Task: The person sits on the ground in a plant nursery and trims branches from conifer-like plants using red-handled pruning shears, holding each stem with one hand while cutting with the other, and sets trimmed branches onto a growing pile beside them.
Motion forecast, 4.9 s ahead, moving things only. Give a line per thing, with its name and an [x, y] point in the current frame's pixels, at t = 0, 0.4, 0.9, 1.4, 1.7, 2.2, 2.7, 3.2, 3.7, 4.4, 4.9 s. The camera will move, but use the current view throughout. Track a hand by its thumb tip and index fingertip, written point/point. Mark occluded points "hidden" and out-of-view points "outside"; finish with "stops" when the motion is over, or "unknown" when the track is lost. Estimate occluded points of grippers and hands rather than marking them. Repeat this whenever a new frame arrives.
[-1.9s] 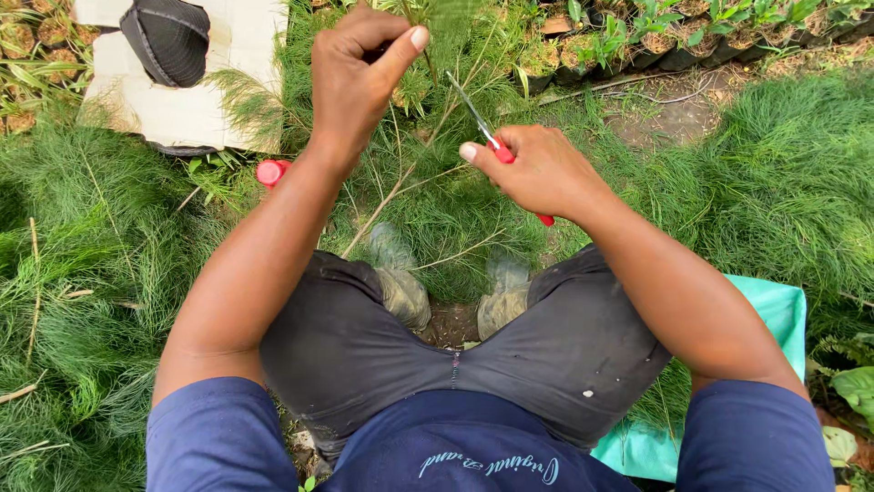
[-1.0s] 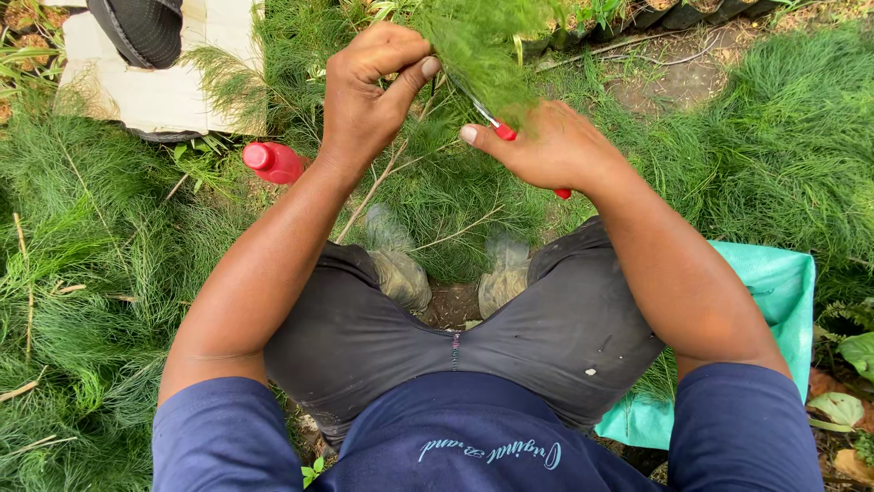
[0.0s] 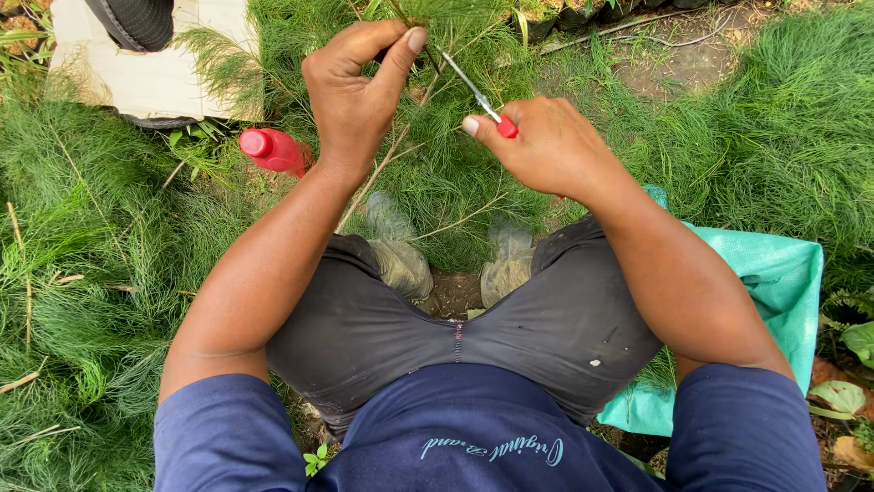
red-handled pruning shears: [498, 120] [496, 125] [512, 99] [502, 102] [501, 72] [521, 73] [490, 101] [518, 64] [505, 66] [512, 105] [506, 39]
feathery green conifer sprig: [417, 14] [428, 19] [452, 19] [426, 14] [435, 13] [453, 15] [419, 19] [438, 24] [449, 28] [397, 21] [420, 36]
left hand: [414, 35]/[407, 32] [418, 43]/[411, 40] [427, 48]/[434, 37] [432, 53]/[435, 45] [434, 62]/[434, 52] [435, 64]/[437, 55] [404, 52]/[404, 48] [415, 74]/[418, 68] [425, 86]/[422, 78] [401, 67]/[406, 57] [421, 94]/[427, 86]
right hand: [469, 126]/[518, 149] [466, 133]/[519, 151] [460, 113]/[483, 93] [462, 114]/[494, 76] [461, 93]/[507, 33] [475, 77]/[509, 66] [456, 119]/[486, 69] [475, 53]/[502, 35] [459, 64]/outside [475, 112]/[498, 64] [474, 49]/outside

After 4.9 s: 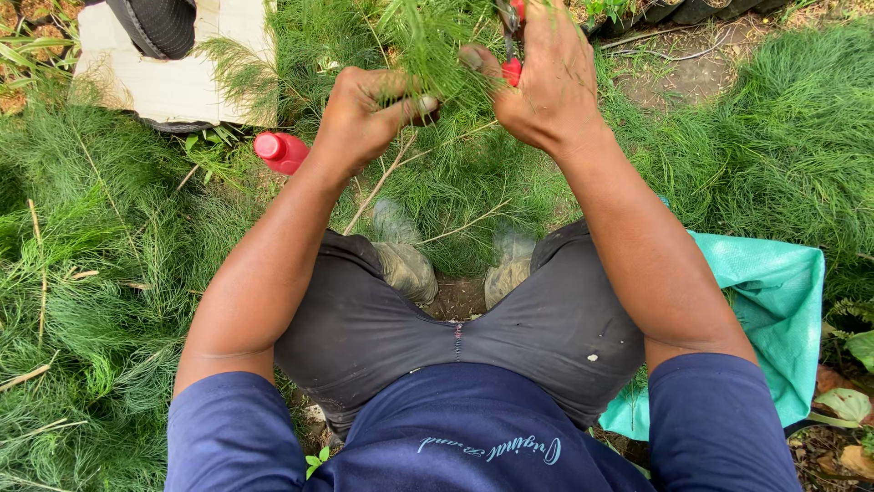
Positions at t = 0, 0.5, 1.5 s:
red-handled pruning shears: [512, 48] [532, 56] [575, 43]
feathery green conifer sprig: [430, 44] [461, 48] [484, 59]
left hand: [431, 100]/[436, 92] [443, 110]/[445, 109] [454, 127]/[458, 120]
right hand: [481, 57]/[520, 6] [491, 44]/outside [533, 21]/outside

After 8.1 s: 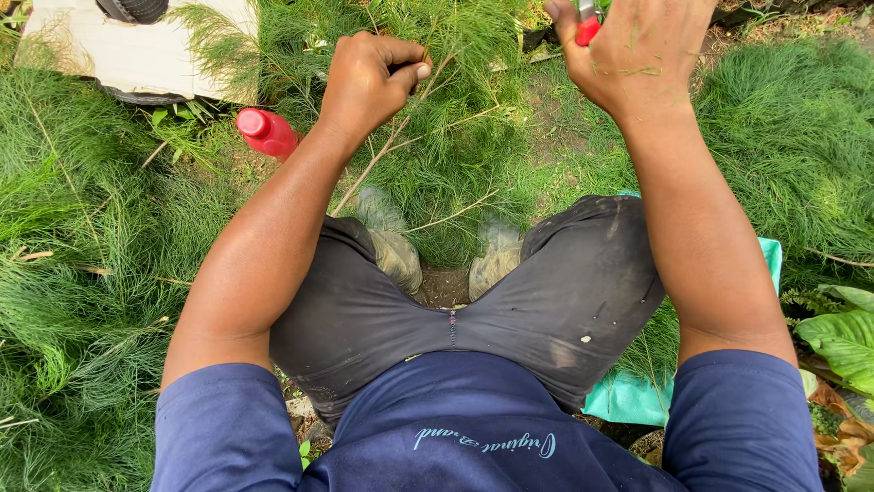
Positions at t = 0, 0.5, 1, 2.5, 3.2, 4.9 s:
red-handled pruning shears: hidden [560, 14] [617, 18] [551, 67] [603, 64] [726, 211]
feathery green conifer sprig: [457, 27] [460, 27] [449, 16] [438, 13] [459, 44] hidden
left hand: [425, 66]/[424, 61] [423, 67]/[426, 57] [420, 52]/[420, 44] [430, 72]/[439, 69] [456, 107]/[462, 110] outside/[391, 483]

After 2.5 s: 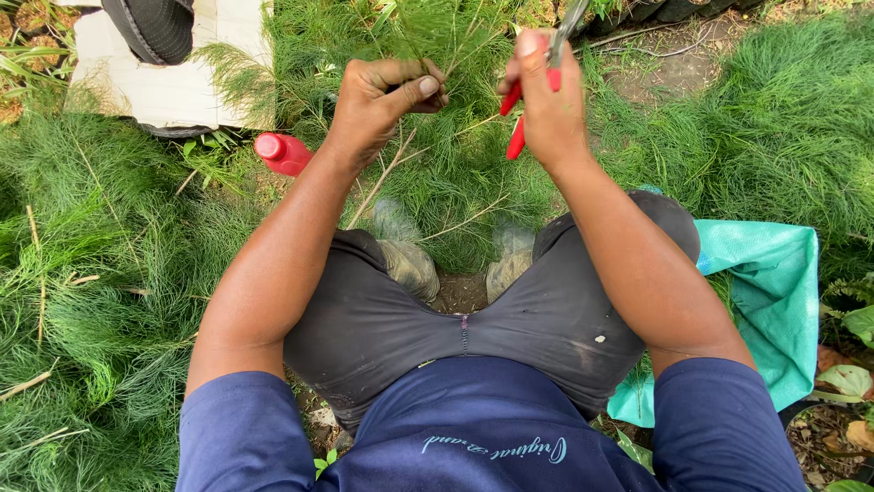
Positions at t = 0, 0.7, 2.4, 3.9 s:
red-handled pruning shears: [549, 68] [601, 61] [752, 200] [524, 21]
feathery green conifer sprig: [434, 27] [456, 55] hidden hidden
left hand: [431, 84]/[439, 80] [458, 115]/[464, 118] outside/[388, 482] [471, 27]/[478, 16]
right hand: [521, 46]/[514, 59] [565, 34]/[557, 59] [711, 206]/[729, 181] outside/[506, 20]

